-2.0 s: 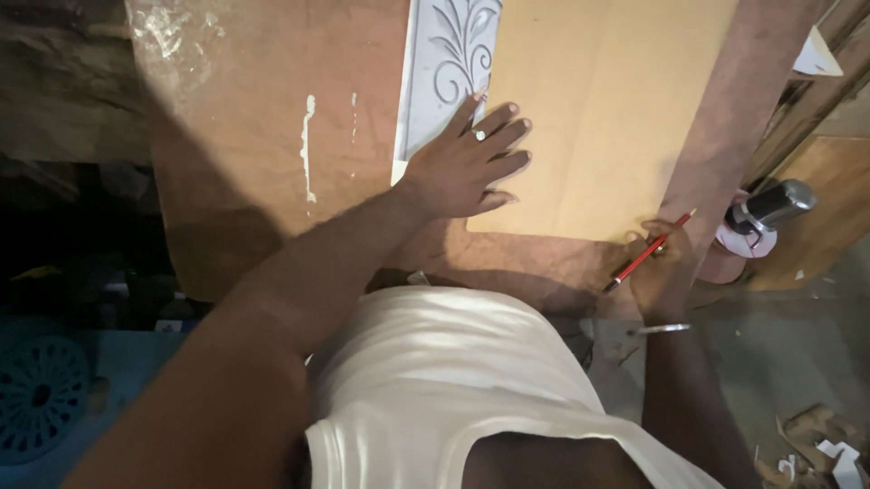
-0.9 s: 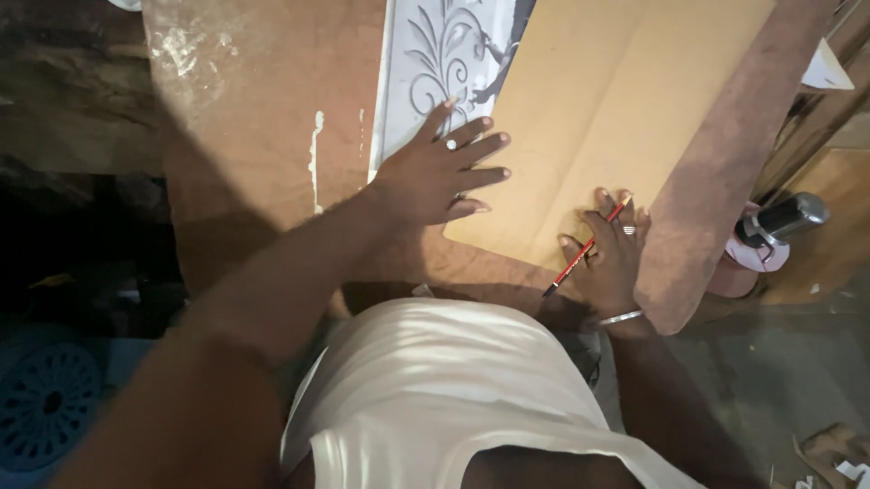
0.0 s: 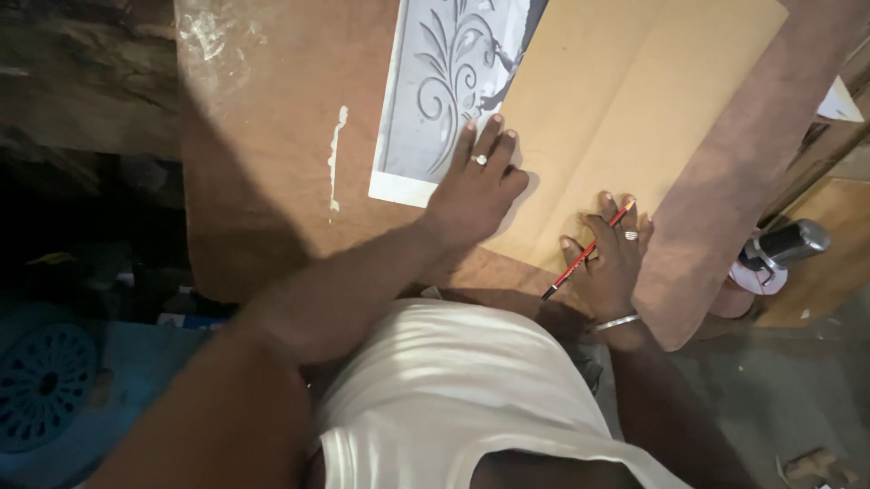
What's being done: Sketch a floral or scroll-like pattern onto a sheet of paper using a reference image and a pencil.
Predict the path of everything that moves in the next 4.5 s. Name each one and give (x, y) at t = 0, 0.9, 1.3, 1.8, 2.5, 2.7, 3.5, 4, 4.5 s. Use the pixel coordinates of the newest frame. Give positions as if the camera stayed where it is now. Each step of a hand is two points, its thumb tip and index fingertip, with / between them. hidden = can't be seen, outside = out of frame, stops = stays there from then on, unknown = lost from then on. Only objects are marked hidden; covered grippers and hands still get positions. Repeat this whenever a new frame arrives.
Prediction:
red pencil: (589, 250) (588, 249) (590, 252) (596, 248) (679, 217) (685, 178) (655, 182) stops
left hand: (511, 188)/(510, 172) (524, 197)/(531, 155) (524, 196)/(529, 154) (525, 195)/(530, 152) (524, 196)/(529, 152) (525, 194)/(531, 150) (532, 208)/(542, 157) stops
right hand: (564, 240)/(581, 219) (564, 240)/(582, 217) (567, 241)/(583, 218) (572, 242)/(587, 220) (652, 193)/(632, 172) (636, 162)/(631, 156) (616, 173)/(619, 164) stops

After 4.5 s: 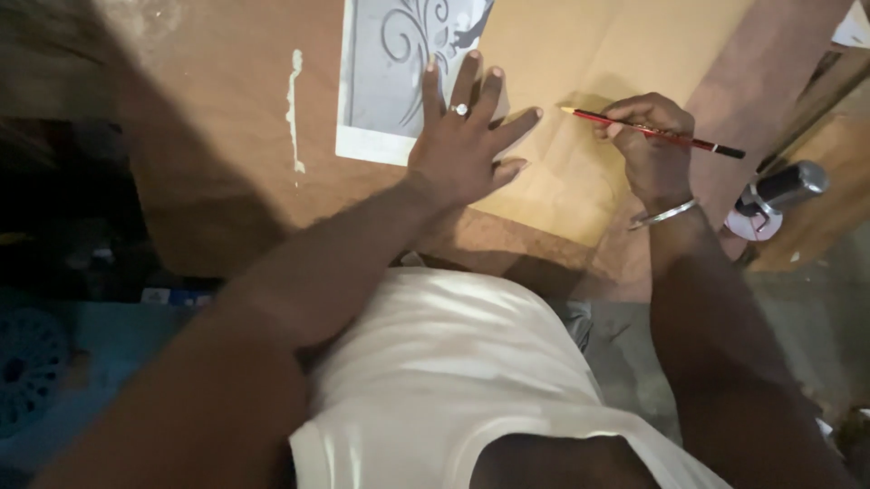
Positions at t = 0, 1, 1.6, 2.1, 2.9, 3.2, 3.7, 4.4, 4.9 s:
red pencil: (651, 132) (654, 140) (652, 140) (652, 140) (652, 140) (669, 127) (655, 145) (649, 142) (653, 138)

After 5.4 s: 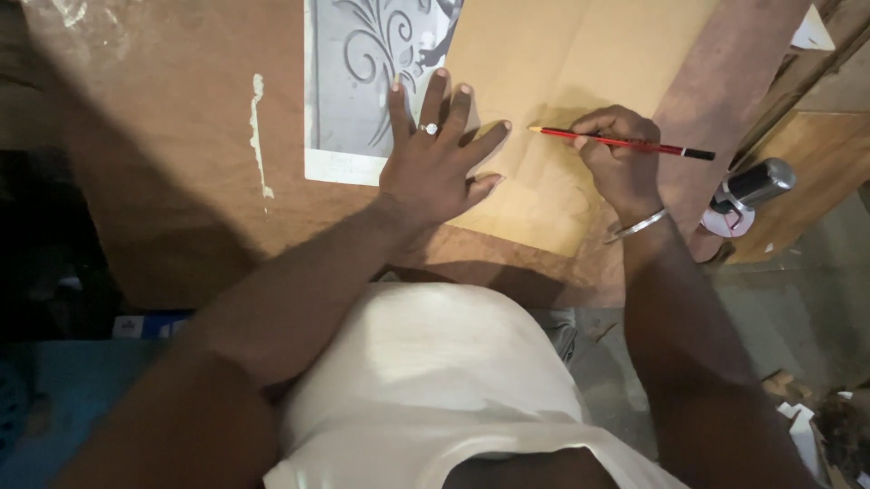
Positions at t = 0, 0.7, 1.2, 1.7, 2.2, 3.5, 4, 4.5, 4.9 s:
red pencil: (623, 143) (631, 110) (622, 137) (617, 131) (636, 92) (696, 67) (710, 97) (701, 125) (706, 126)
right hand: (581, 135)/(581, 129) (593, 98)/(594, 92) (580, 130)/(581, 126) (579, 121)/(579, 117) (601, 75)/(604, 69) (670, 43)/(677, 33) (685, 73)/(688, 64) (674, 102)/(676, 98) (689, 106)/(690, 98)

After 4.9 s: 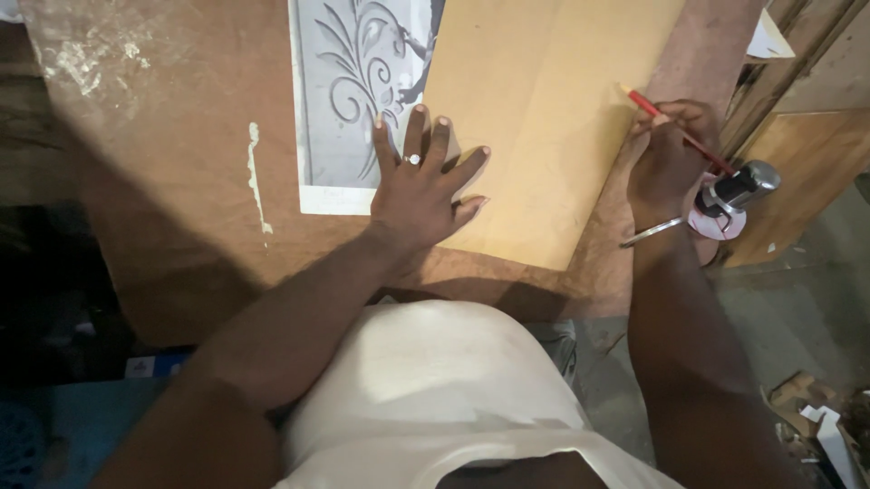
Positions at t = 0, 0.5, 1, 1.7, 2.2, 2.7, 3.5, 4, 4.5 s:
red pencil: (682, 134) (617, 141) (599, 160) (599, 165) (601, 158) (601, 160) (615, 125) (609, 136) (622, 103)
right hand: (663, 117)/(663, 109) (579, 133)/(575, 127) (558, 161)/(556, 157) (558, 165)/(555, 161) (561, 156)/(560, 151) (561, 156)/(561, 152) (576, 112)/(577, 110) (572, 130)/(569, 127) (587, 88)/(585, 83)

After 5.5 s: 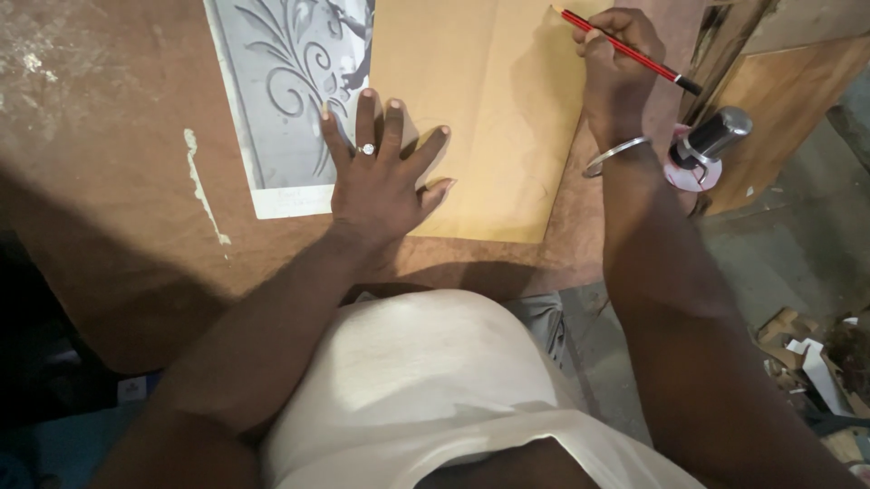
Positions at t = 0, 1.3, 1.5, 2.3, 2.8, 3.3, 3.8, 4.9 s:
red pencil: (627, 49) (619, 81) (615, 78) (617, 78) (627, 91) (639, 91) (641, 86) (615, 81)
right hand: (594, 35)/(593, 24) (584, 70)/(585, 60) (584, 66)/(581, 58) (584, 68)/(584, 58) (600, 77)/(596, 71) (611, 81)/(607, 71) (615, 79)/(608, 70) (579, 65)/(578, 59)

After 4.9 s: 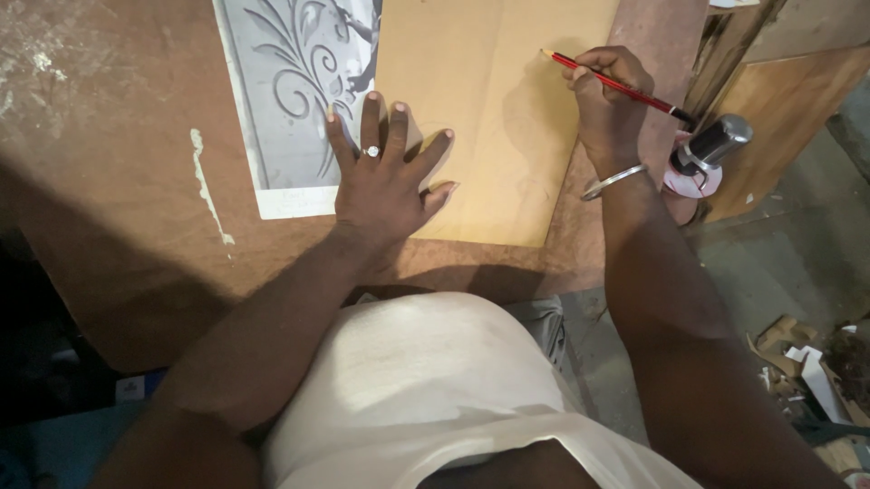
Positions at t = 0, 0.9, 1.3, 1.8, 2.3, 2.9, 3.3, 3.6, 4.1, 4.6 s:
red pencil: (618, 86) (633, 92) (643, 89) (651, 78) (653, 63) (649, 43) (637, 36) (631, 32) (603, 37) (583, 53)
right hand: (582, 69)/(582, 64) (594, 78)/(592, 72) (606, 71)/(603, 69) (615, 63)/(612, 56) (617, 47)/(614, 39) (612, 28)/(609, 19) (601, 17)/(598, 13) (596, 14)/(592, 8) (564, 21)/(560, 17) (543, 40)/(537, 34)

